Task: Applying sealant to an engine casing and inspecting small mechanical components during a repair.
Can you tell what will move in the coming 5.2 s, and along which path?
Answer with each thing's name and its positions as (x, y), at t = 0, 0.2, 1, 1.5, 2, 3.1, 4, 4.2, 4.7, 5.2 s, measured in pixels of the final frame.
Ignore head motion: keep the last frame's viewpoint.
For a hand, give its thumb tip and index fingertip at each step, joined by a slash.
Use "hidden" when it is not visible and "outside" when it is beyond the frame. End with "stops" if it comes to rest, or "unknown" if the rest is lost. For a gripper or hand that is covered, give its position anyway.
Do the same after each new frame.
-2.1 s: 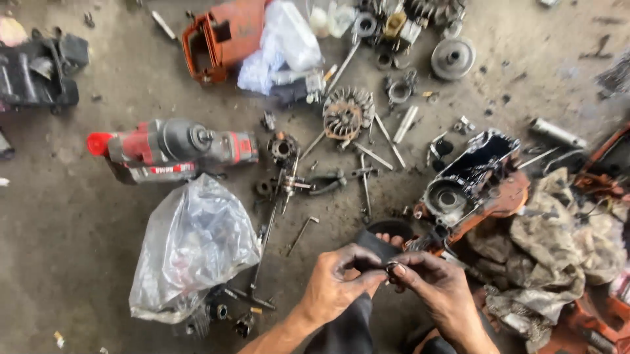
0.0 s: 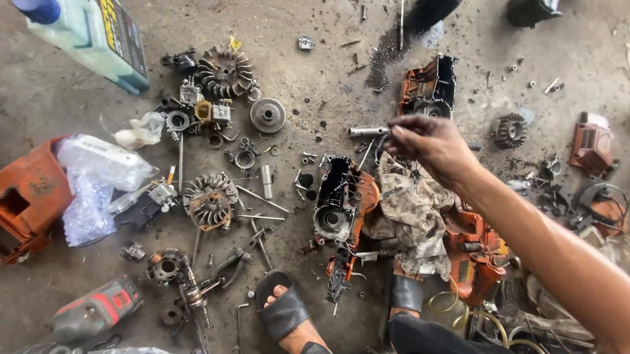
grey oil bottle with red cap and label: hidden hidden (265, 138) (234, 139) (246, 135) (245, 183) (245, 167) (221, 164) (230, 162) (222, 166)
right hand: (401, 132)/(395, 124) (369, 108)/(361, 105) (374, 93)/(366, 91) (370, 93)/(358, 104) (357, 113)/(360, 119) (322, 152)/(325, 150) (319, 129)/(317, 115) (333, 122)/(334, 108) (317, 126)/(314, 134) (311, 128)/(308, 117)

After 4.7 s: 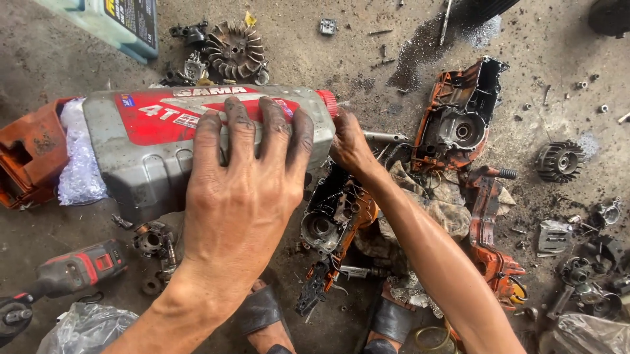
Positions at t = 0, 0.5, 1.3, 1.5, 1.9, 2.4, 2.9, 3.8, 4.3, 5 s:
grey oil bottle with red cap and label: (202, 146) (195, 148) (211, 175) (196, 163) (194, 169) (219, 163) (291, 38) (276, 34) stops
left hand: (281, 149)/(297, 106) (260, 151)/(276, 107) (274, 180)/(293, 138) (244, 173)/(268, 117) (238, 169)/(261, 130) (272, 168)/(288, 124) (281, 78)/(251, 9) (270, 210)/(266, 186) (317, 317)/(317, 290) outside
right hand: (310, 119)/(307, 127) (298, 120)/(298, 107) (336, 76)/(327, 79) (324, 71)/(319, 77) (365, 70)/(358, 77) (321, 80)/(322, 92) (381, 61)/(378, 70) (537, 148)/(542, 157) (427, 233)/(429, 223) outside

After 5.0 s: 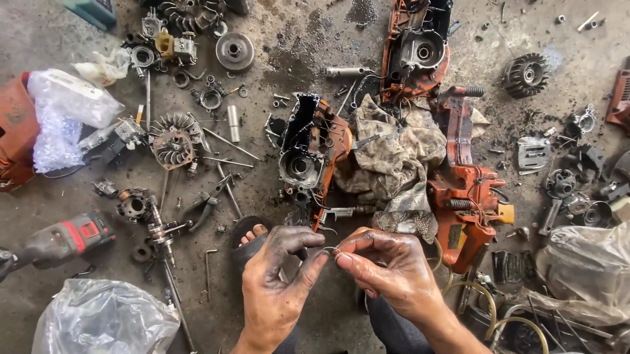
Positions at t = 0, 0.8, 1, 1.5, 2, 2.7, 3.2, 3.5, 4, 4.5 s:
thin metal spring ring: (331, 250) (333, 265) (329, 264) (330, 264) (328, 262) (335, 263) (335, 271) (329, 268) (333, 261) (338, 254)
left hand: (325, 254)/(320, 244) (327, 270)/(323, 265) (322, 267)/(320, 267) (320, 265)/(320, 264) (318, 262)/(319, 261) (330, 273)/(326, 260) (326, 275)/(325, 268) (310, 264)/(315, 267) (319, 269)/(318, 264) (297, 266)/(297, 256)
right hand: (342, 258)/(343, 259) (337, 271)/(337, 268) (336, 269)/(336, 263) (334, 265)/(338, 266) (335, 266)/(339, 269) (342, 266)/(342, 268) (336, 271)/(343, 273) (336, 272)/(344, 273) (355, 253)/(349, 251) (362, 254)/(356, 253)

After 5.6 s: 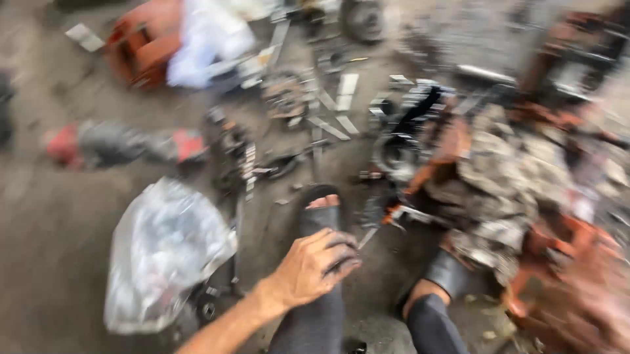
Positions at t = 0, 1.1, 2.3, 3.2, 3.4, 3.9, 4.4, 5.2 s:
thin metal spring ring: hidden hidden hidden (475, 254) (476, 258) (480, 265) (474, 270) hidden
pliers with dark green handles: (287, 161) (297, 156) (418, 255) (426, 263) (429, 265) (422, 267) (422, 270) (399, 270)
left hand: (352, 262)/(350, 257) (300, 167)/(290, 147) (422, 277)/(430, 260) (434, 290)/(428, 249) (433, 288)/(435, 238) (426, 286)/(429, 243) (431, 292)/(430, 246) (413, 287)/(405, 246)
right hand: (551, 240)/(550, 253) (463, 232)/(463, 228) (486, 233)/(490, 230) (475, 260)/(480, 252) (478, 265)/(486, 260) (478, 273)/(489, 267) (476, 273)/(483, 271) (486, 291)/(494, 277)

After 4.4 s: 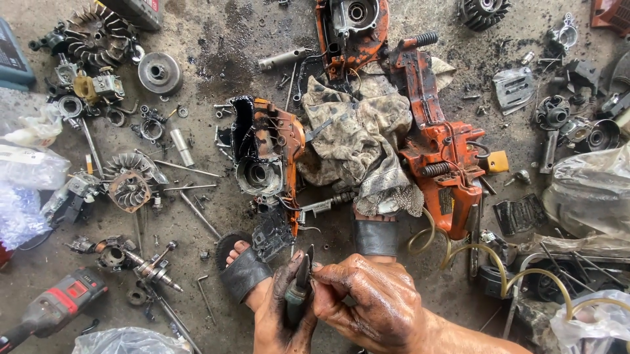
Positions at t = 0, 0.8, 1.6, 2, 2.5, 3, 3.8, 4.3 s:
thin metal spring ring: (312, 274) hidden hidden hidden hidden hidden (301, 270) (299, 270)
left hand: (324, 299)/(298, 258) (320, 297)/(289, 267) (311, 297)/(289, 267) (309, 298)/(289, 272) (317, 307)/(292, 264) (314, 306)/(290, 268) (310, 298)/(288, 261) (312, 300)/(288, 260)
right hand: (318, 274)/(317, 272) (318, 295)/(319, 277) (310, 291)/(309, 280) (311, 283)/(308, 278) (311, 284)/(310, 277) (310, 287)/(309, 279) (310, 280)/(308, 266) (308, 280)/(307, 267)

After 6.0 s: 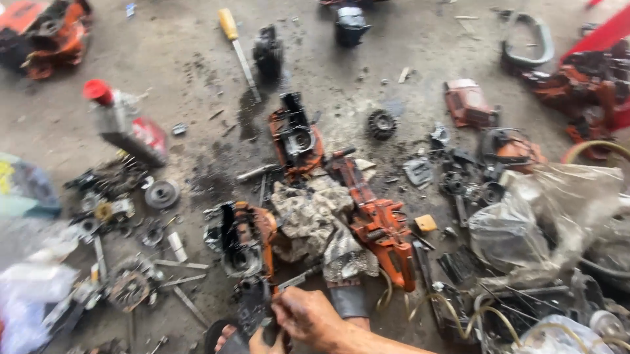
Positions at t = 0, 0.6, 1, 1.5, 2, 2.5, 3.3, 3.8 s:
thin metal spring ring: hidden hidden hidden hidden hidden (139, 333) outside outside
pliers with dark green handles: hidden (264, 318) (250, 333) outside outside stops
left hand: (288, 324)/(286, 327) (284, 319)/(284, 309) (269, 333)/(258, 317) outside outside/(177, 338) (131, 337)/(123, 328) outside outside
right hand: (277, 309)/(279, 310) (274, 308)/(274, 301) (287, 287)/(289, 284) (294, 304)/(293, 303) (263, 284)/(260, 282) (149, 328)/(153, 329) outside outside

